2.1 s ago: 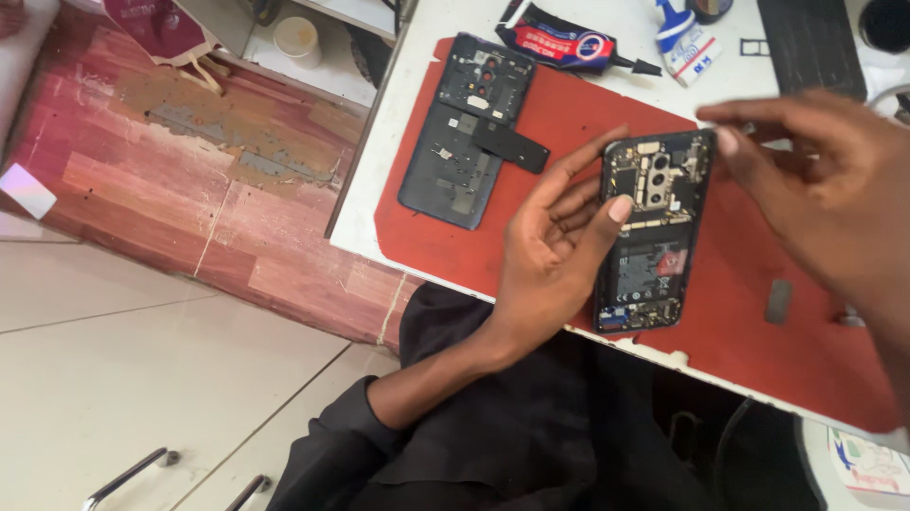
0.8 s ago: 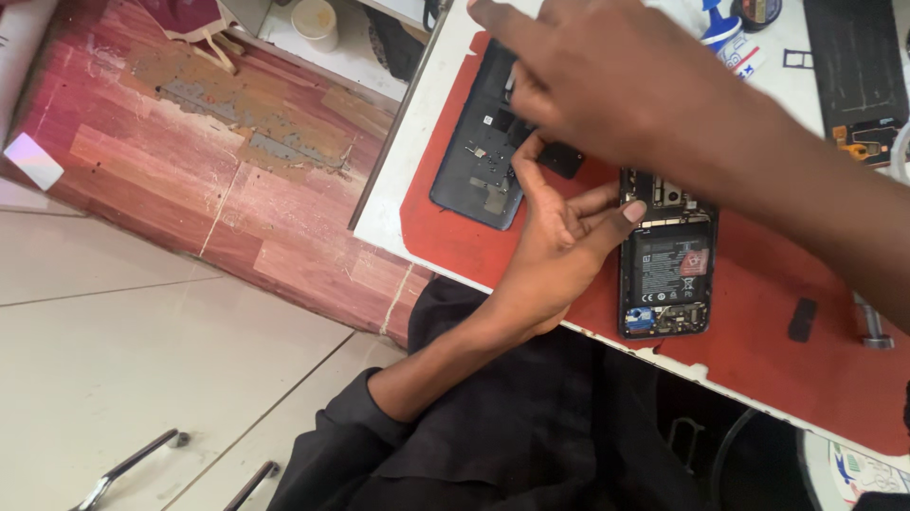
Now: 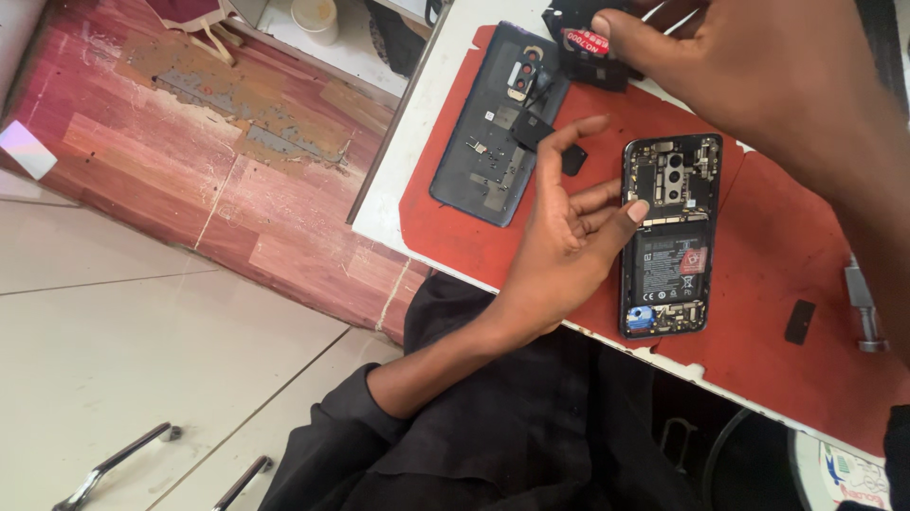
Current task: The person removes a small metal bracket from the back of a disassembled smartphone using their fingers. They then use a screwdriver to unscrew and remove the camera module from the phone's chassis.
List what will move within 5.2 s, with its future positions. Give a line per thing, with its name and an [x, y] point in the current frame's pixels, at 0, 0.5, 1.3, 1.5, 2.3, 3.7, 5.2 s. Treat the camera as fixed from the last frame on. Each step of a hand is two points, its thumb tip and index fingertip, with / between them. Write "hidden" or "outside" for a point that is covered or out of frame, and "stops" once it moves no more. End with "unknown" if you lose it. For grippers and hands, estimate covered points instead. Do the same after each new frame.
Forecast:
opened smartphone chassis: [668, 236] [666, 233] [634, 208] [626, 199] [612, 183] stops
black motherboard cover plate with camera cutout: [593, 43] [594, 44] [604, 57] [606, 59] [600, 110] [582, 125] [595, 121]
left hand: [641, 209]/[600, 121] [640, 205]/[619, 129] [596, 180]/[553, 118] [590, 168]/[539, 111] [559, 159]/[522, 94] [558, 163]/[548, 83] [580, 159]/[557, 90]
right hand: [619, 29]/[649, 16] [637, 23]/[655, 26] [672, 40]/[673, 13] [678, 45]/[675, 27] [664, 109]/[659, 89] [626, 141]/[627, 49] [660, 142]/[664, 80]

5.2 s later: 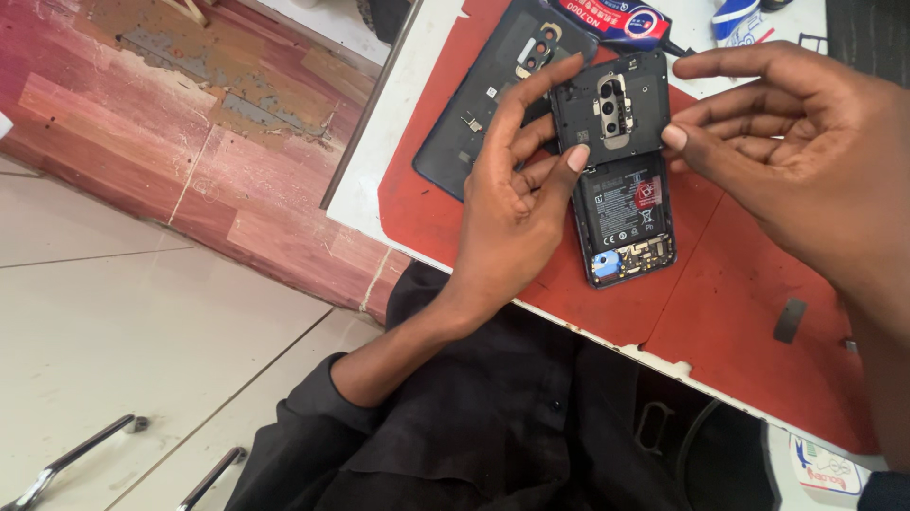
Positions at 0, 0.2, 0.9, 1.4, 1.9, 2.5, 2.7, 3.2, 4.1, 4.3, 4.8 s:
black motherboard cover plate with camera cutout: [611, 109] [613, 107] [606, 109] [594, 106] [596, 107] [599, 112] [610, 105] [611, 107] [612, 107] [612, 106] [593, 117]
left hand: [589, 150]/[569, 73] [596, 152]/[568, 68] [602, 162]/[559, 65] [584, 159]/[540, 65] [587, 165]/[551, 68] [584, 165]/[548, 67] [589, 163]/[557, 62] [596, 160]/[570, 63] [588, 163]/[555, 70] [590, 165]/[558, 72] [582, 165]/[555, 62]
right hand: [676, 136]/[685, 68] [685, 134]/[695, 65] [656, 161]/[670, 66] [655, 170]/[744, 57] [645, 164]/[729, 103] [655, 169]/[741, 85] [676, 147]/[704, 96] [657, 136]/[670, 83] [672, 143]/[683, 79] [676, 147]/[682, 80] [651, 194]/[649, 100]

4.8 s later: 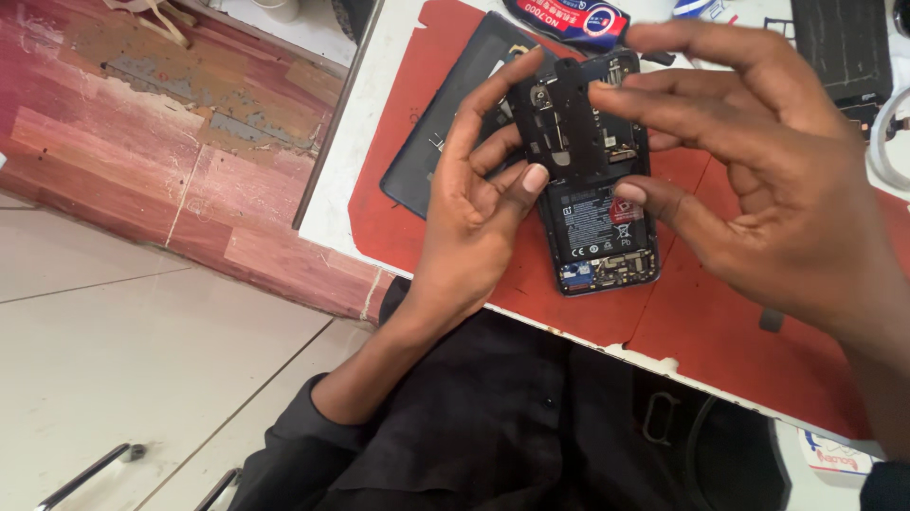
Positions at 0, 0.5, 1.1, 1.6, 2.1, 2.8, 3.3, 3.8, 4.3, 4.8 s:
opened smartphone chassis: [594, 179] [591, 178] [584, 175] [579, 177] [581, 192] [591, 178] [687, 194] [764, 223] [713, 221] [676, 198]
black motherboard cover plate with camera cutout: [557, 121] [562, 117] [579, 113] [578, 115] [578, 120] [527, 130] [487, 103] [554, 107] [519, 87] [519, 87]
dark phone back cover: [449, 116] [449, 116] [449, 116] [449, 116] [449, 116] [449, 116] [449, 116] [449, 116] [449, 116] [476, 172]
left hand: [551, 168]/[518, 68] [552, 169]/[518, 75] [556, 167]/[525, 73] [563, 171]/[536, 84] [582, 191]/[533, 67] [536, 138]/[541, 88] [533, 104]/[508, 47] [532, 99]/[502, 20] [426, 93]/[419, 33] [440, 264]/[443, 121]
right hand: [620, 194]/[607, 102] [621, 183]/[626, 93] [646, 127]/[646, 104] [647, 133]/[651, 107] [656, 153]/[652, 129] [619, 156]/[623, 53] [702, 175]/[718, 92] [731, 196]/[749, 125] [702, 197]/[729, 145] [802, 270]/[834, 241]

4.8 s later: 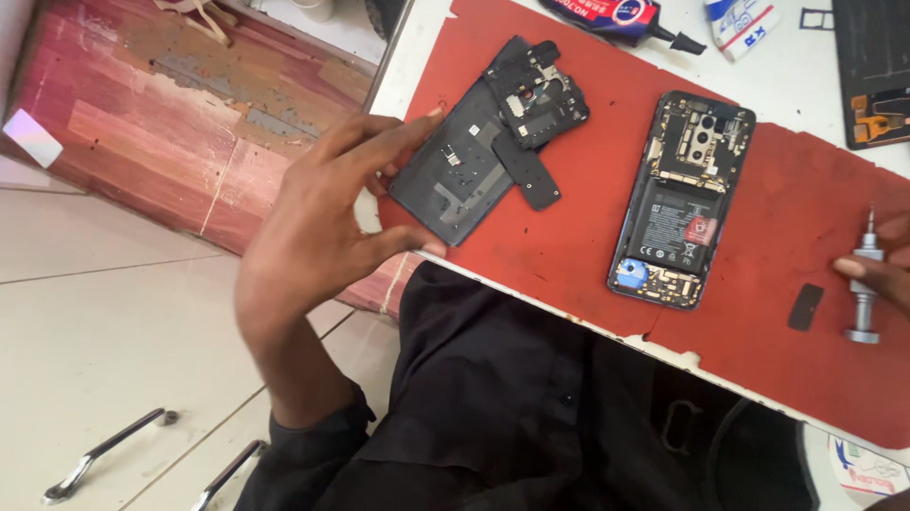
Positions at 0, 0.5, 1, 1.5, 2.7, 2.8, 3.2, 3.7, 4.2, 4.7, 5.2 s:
dark phone back cover: [466, 156] [483, 155] [482, 152] [486, 154] [480, 147] stops
silver precision screwdriver: [866, 277] [764, 194] [618, 181] [649, 223] [586, 158] [587, 154] [599, 148] [597, 148] [774, 55] [745, 56] [734, 60]
left hand: [440, 251]/[440, 113] [497, 222]/[458, 101] [487, 228]/[470, 112] [482, 235]/[473, 120] [504, 241]/[482, 183] [511, 239]/[485, 189] [513, 208]/[498, 186] [510, 202]/[499, 185] [540, 214]/[556, 193] [597, 204]/[631, 162] [600, 200]/[634, 162]
right hand: [823, 266]/[858, 235] [758, 182]/[782, 119] [639, 193]/[640, 127] [626, 249]/[603, 202] [579, 176]/[621, 71] [580, 170]/[628, 63] [592, 160]/[645, 51] [591, 161]/[645, 50] [777, 90]/outside [754, 66]/outside [737, 71]/outside

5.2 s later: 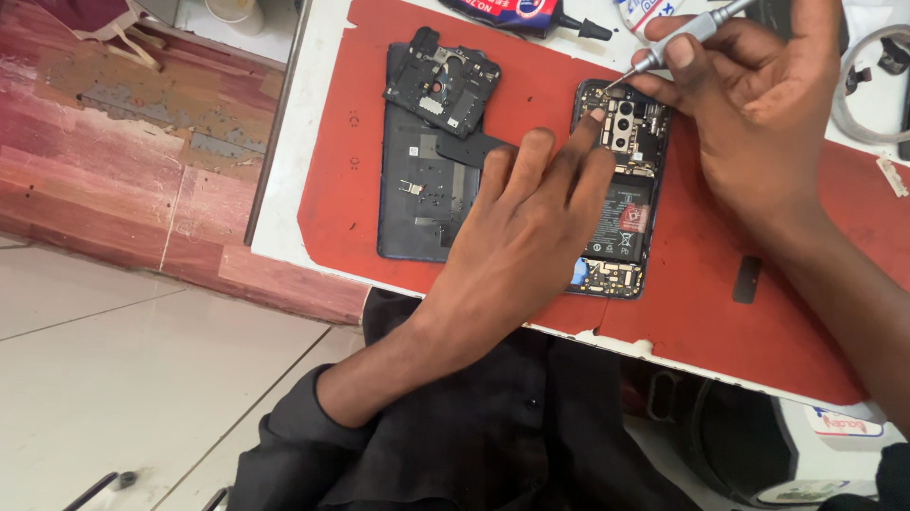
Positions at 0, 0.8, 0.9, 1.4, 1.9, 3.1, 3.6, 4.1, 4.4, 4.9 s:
silver precision screwdriver: [682, 40] [667, 54] [660, 52] [659, 39] [656, 38] [706, 120] [689, 139] [766, 100] [740, 91] [726, 90]
left hand: [558, 199]/[588, 157] [555, 200]/[581, 163] [552, 202]/[579, 162] [545, 205]/[571, 182] [553, 208]/[577, 175] [575, 204]/[575, 177] [572, 205]/[577, 179] [605, 219]/[592, 160] [587, 224]/[615, 164] [592, 225]/[617, 162]
right hand: [685, 52]/outside [659, 80]/[712, 2] [662, 70]/outside [675, 50]/outside [668, 52]/outside [739, 132]/[827, 29] [702, 158]/[790, 46] [779, 104]/[894, 10] [728, 102]/[842, 25] [710, 104]/[813, 29]

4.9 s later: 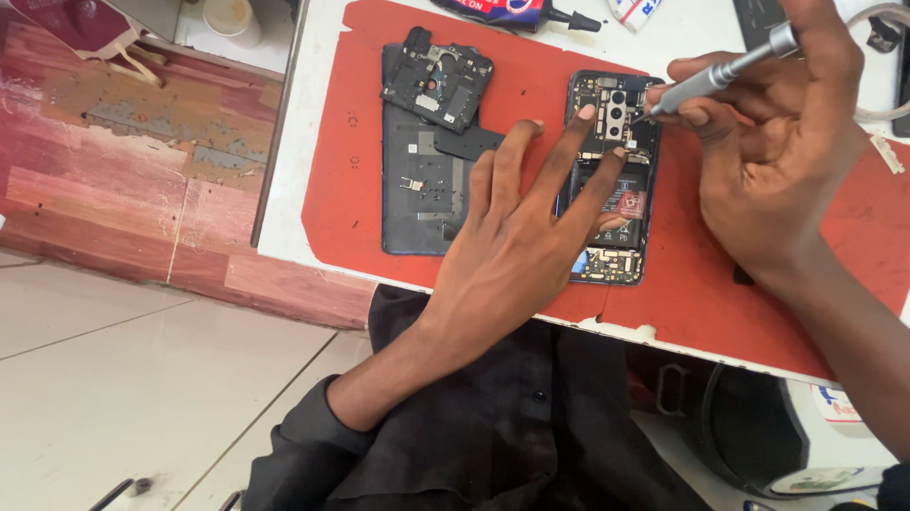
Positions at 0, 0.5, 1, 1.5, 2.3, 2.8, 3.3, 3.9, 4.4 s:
silver precision screwdriver: [708, 81] [695, 84] [692, 87] [692, 81] [681, 93] [694, 82] [702, 85] [842, 183] [822, 200]
left hand: [585, 220]/[607, 157] [552, 219]/[606, 157] [608, 225]/[624, 157] [600, 225]/[625, 158] [609, 226]/[614, 163] [572, 196]/[557, 158] [558, 193]/[562, 157] [617, 292]/[612, 241] [532, 238]/[567, 207]
right hand: [694, 95]/[787, 16] [678, 103]/[729, 17] [685, 103]/[723, 32] [675, 97]/[728, 14] [682, 98]/[709, 46] [689, 96]/[731, 23] [689, 91]/[743, 24] [806, 187]/[848, 113] [579, 201]/[674, 129]

